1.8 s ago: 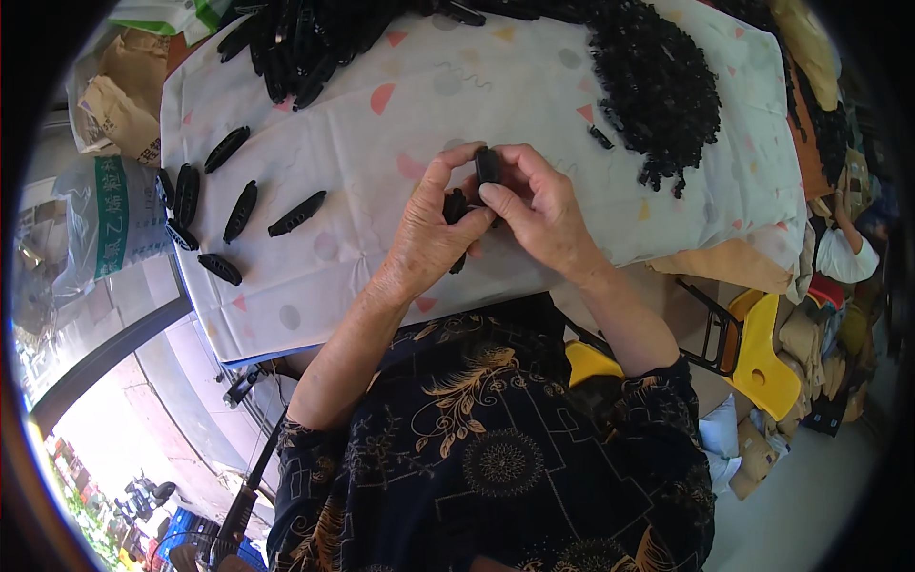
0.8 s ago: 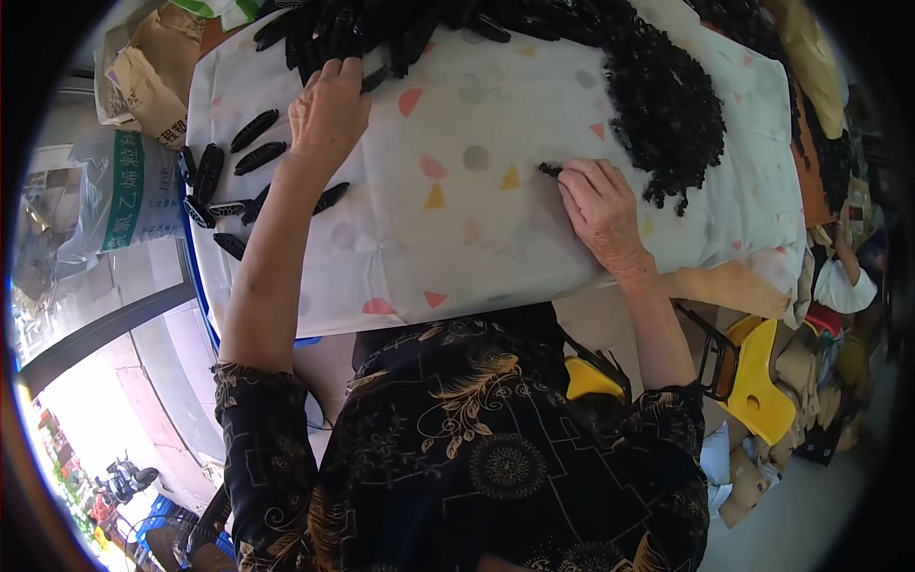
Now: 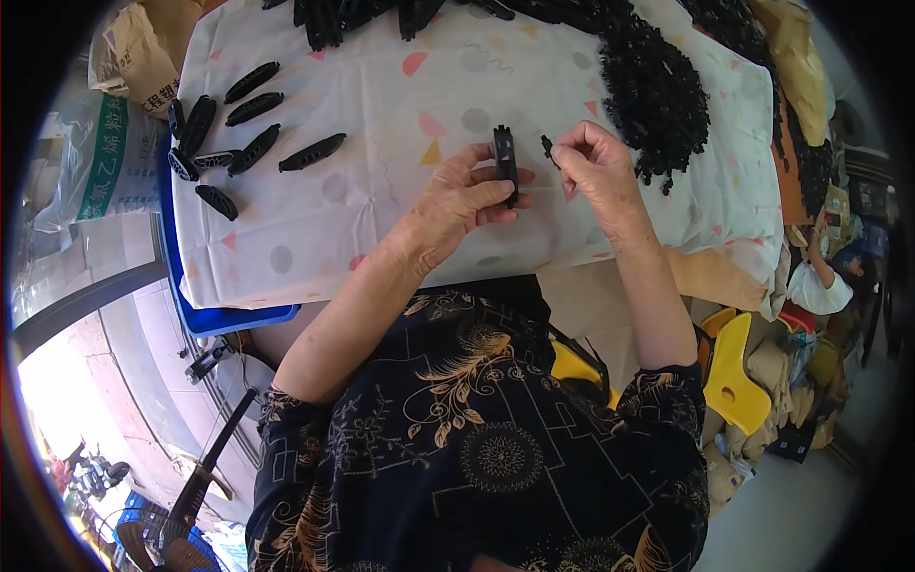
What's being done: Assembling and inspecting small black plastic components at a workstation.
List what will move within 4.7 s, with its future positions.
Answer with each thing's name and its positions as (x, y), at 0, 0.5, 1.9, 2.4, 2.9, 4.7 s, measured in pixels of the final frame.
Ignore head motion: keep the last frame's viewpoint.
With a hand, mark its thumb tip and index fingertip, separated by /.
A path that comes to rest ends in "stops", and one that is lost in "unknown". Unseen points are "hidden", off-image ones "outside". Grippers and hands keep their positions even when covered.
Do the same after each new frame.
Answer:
black oblong plastic shell: (505, 164) (506, 151) (515, 150) (390, 99) hidden (309, 117)
small black plastic clip: (548, 146) (521, 160) hidden hidden hidden hidden
small black plastic clip: hidden hidden hidden hidden (635, 167) (538, 165)
left hand: (513, 181)/(510, 152) (522, 183)/(508, 142) (515, 188)/(505, 122) (392, 133)/(414, 75) (426, 40)/(413, 15) (509, 182)/(509, 155)
right hand: (553, 150)/(558, 155) (532, 161)/(528, 164) (514, 166)/(505, 141) (606, 191)/(614, 173) (638, 175)/(644, 165) (544, 166)/(546, 169)

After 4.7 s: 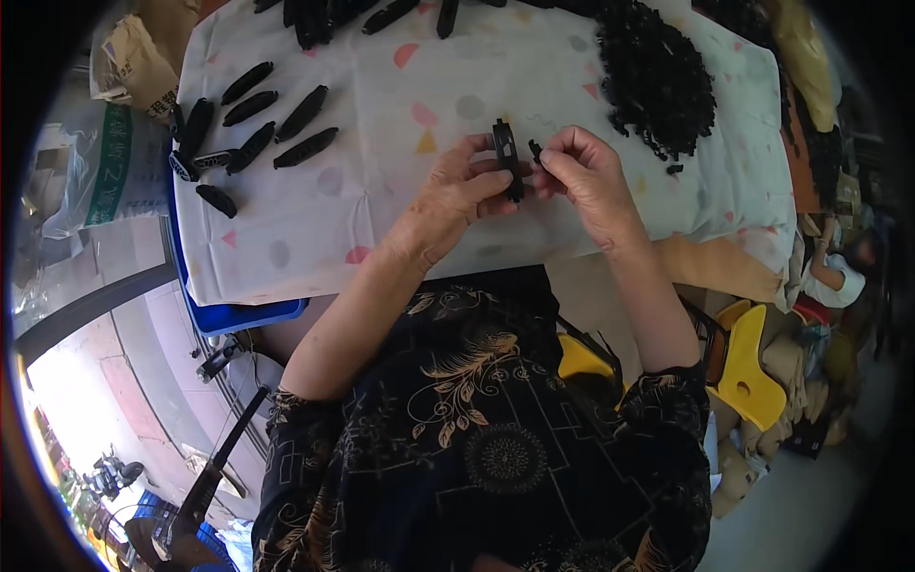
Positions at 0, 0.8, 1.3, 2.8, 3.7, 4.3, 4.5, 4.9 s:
black oblong plastic shell: (508, 159) (523, 172) (525, 194) hidden (334, 121) stops
black oblong plastic shell: hidden hidden hidden (404, 11) (500, 121) (536, 155) stops
small black plastic clip: (536, 150) (539, 176) hidden hidden hidden hidden hidden hidden
small black plastic clip: hidden hidden hidden hidden (594, 114) (555, 149) (548, 153) (545, 163)
left hand: (506, 169)/(506, 142) (528, 198)/(523, 155) (533, 220)/(528, 168) (391, 55)/(393, 42) (484, 121)/(497, 105) (530, 159)/(534, 133) (525, 157)/(525, 130) (524, 170)/(526, 142)
right hand: (542, 151)/(544, 154) (550, 177)/(552, 176) (550, 194)/(555, 192) (626, 150)/(631, 136) (601, 123)/(605, 120) (565, 152)/(563, 149) (556, 153)/(552, 153) (555, 158)/(548, 159)

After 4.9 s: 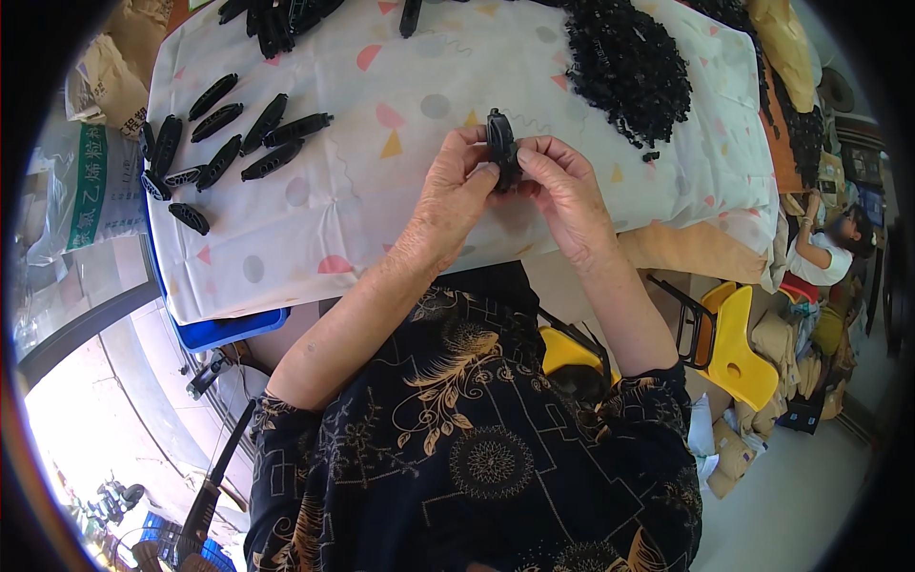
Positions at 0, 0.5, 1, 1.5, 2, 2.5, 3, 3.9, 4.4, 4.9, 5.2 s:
black oblong plastic shell: (500, 149) (504, 145) (489, 136) (487, 129) (505, 127) (410, 151) (317, 158) stops
black oblong plastic shell: (410, 14) (410, 14) (410, 14) (410, 14) (410, 14) (410, 14) (437, 17) (477, 127) (494, 114) (505, 123) (471, 118)
left hand: (494, 166)/(495, 137) (489, 174)/(494, 141) (503, 163)/(480, 132) (499, 158)/(480, 123) (512, 169)/(495, 102) (424, 134)/(434, 112) (424, 32)/(407, 21) (488, 149)/(475, 108) (493, 143)/(478, 101) (496, 155)/(502, 96) (462, 142)/(454, 134)
right hand: (525, 152)/(518, 154) (530, 148)/(524, 144) (509, 146)/(506, 144) (504, 142)/(502, 135) (504, 143)/(491, 114) (567, 130)/(572, 114) (600, 105)/(606, 99) (508, 132)/(507, 124) (499, 127)/(493, 96) (502, 138)/(492, 124) (577, 101)/(581, 87)

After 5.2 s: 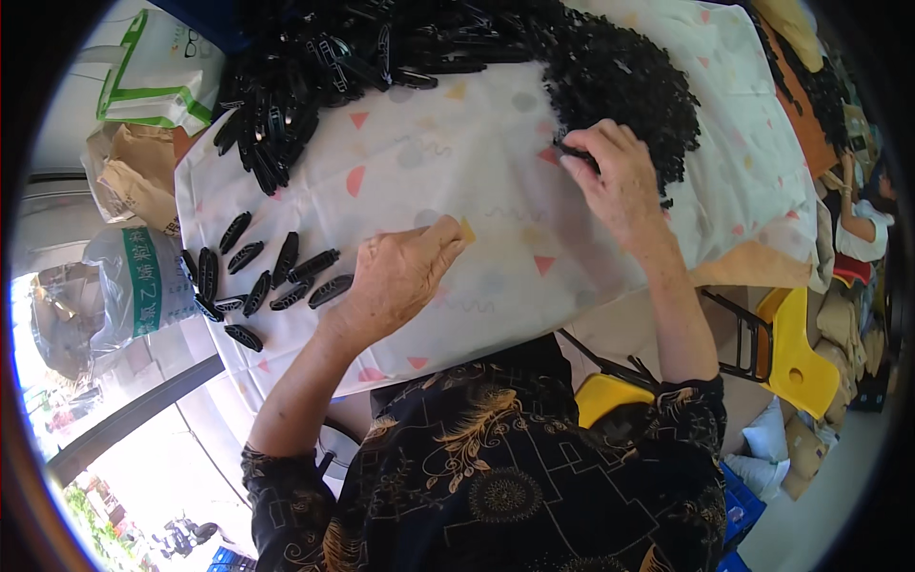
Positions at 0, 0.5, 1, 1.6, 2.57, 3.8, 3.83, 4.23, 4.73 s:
black oblong plastic shell: (457, 227) (401, 234) stops
black oblong plastic shell: (415, 79) (421, 80) (438, 197) (450, 270) (487, 322) (516, 219) (517, 223) (426, 179) (426, 179)
black oblong plastic shell: hidden hidden hidden hidden hidden (456, 64) (456, 64) (468, 61) (469, 97)
small black plastic clip: hidden (552, 152) (558, 156) (487, 245) hidden hidden hidden hidden hidden
small black plastic clip: hidden hidden hidden hidden hidden (580, 176) (580, 176) (573, 179) (560, 211)
left hand: (457, 249)/(450, 238) (397, 87)/(409, 73) (426, 181)/(433, 184) (435, 248)/(447, 248) (478, 287)/(515, 275) (518, 248)/(521, 187) (516, 252)/(525, 193) (457, 96)/(471, 82) (459, 116)/(455, 98)
right hand: (566, 169)/(567, 154) (562, 159)/(563, 149) (566, 159)/(564, 151) (523, 246)/(509, 252) (513, 290)/(495, 292) (527, 236)/(520, 207) (536, 234)/(529, 206) (589, 191)/(588, 174) (601, 197)/(597, 189)

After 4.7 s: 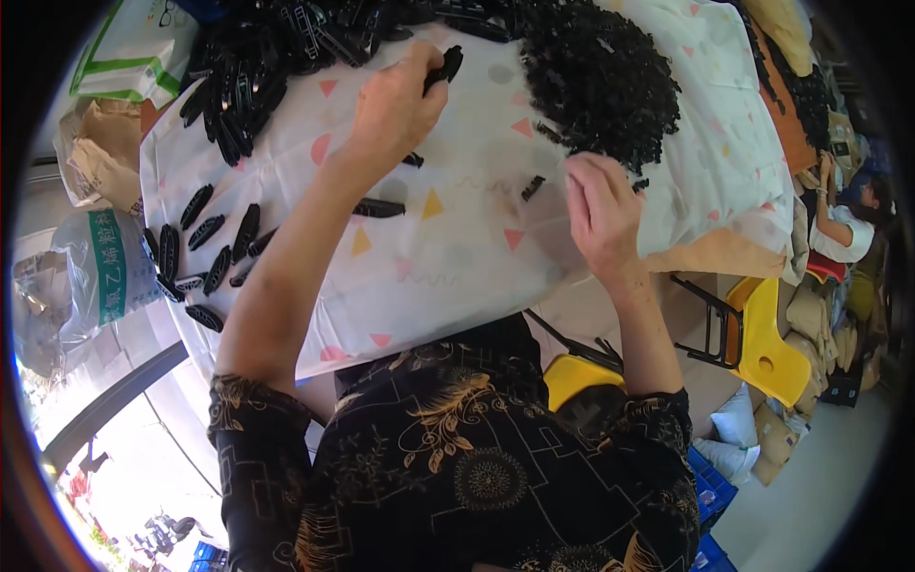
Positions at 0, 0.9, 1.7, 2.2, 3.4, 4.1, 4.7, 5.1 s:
black oblong plastic shell: (196, 206) (196, 206) (196, 206) (196, 206) (159, 261) hidden hidden hidden
black oblong plastic shell: (169, 287) (169, 287) (169, 287) (169, 287) (159, 304) hidden hidden hidden
black oblong plastic shell: (204, 317) (204, 317) (204, 317) (204, 317) (193, 340) hidden hidden hidden
black oblong plastic shell: (443, 69) (464, 293) (458, 322) (453, 308) hidden hidden hidden hidden
small black plastic clip: (532, 187) (511, 259) hidden hidden hidden hidden hidden hidden
left hand: (431, 88)/(428, 70) (454, 270)/(466, 253) (458, 298)/(460, 283) (480, 310)/(454, 265) (261, 228)/(249, 221) (230, 212)/(215, 204) (182, 130)/(168, 112) (257, 106)/(236, 88)
right hand: (575, 175)/(572, 166) (518, 250)/(519, 254) (486, 299)/(485, 299) (469, 304)/(458, 263) (622, 178)/(623, 169) (627, 175)/(628, 167) (617, 182)/(623, 167) (605, 173)/(612, 152)

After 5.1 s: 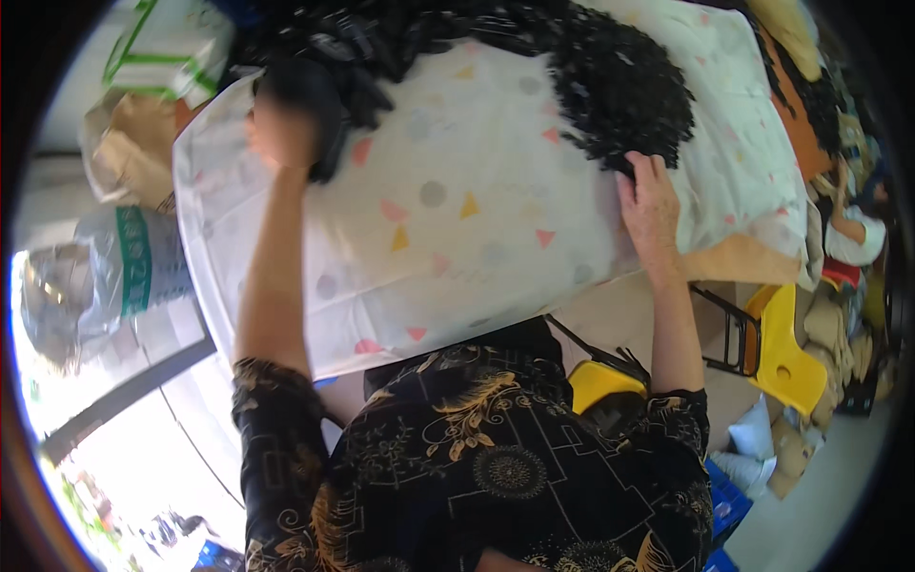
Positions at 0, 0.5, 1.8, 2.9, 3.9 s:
black oblong plastic shell: hidden (375, 161) (300, 158) (489, 246) (473, 224)
small black plastic clip: hidden (584, 139) (521, 203) (506, 243) hidden
left hand: (287, 113)/(266, 96) (339, 150)/(311, 132) (299, 166)/(295, 163) (477, 251)/(482, 236) (487, 255)/(465, 192)
right hand: (623, 176)/(629, 156) (582, 139)/(585, 127) (536, 209)/(533, 200) (516, 248)/(511, 244) (471, 241)/(461, 214)

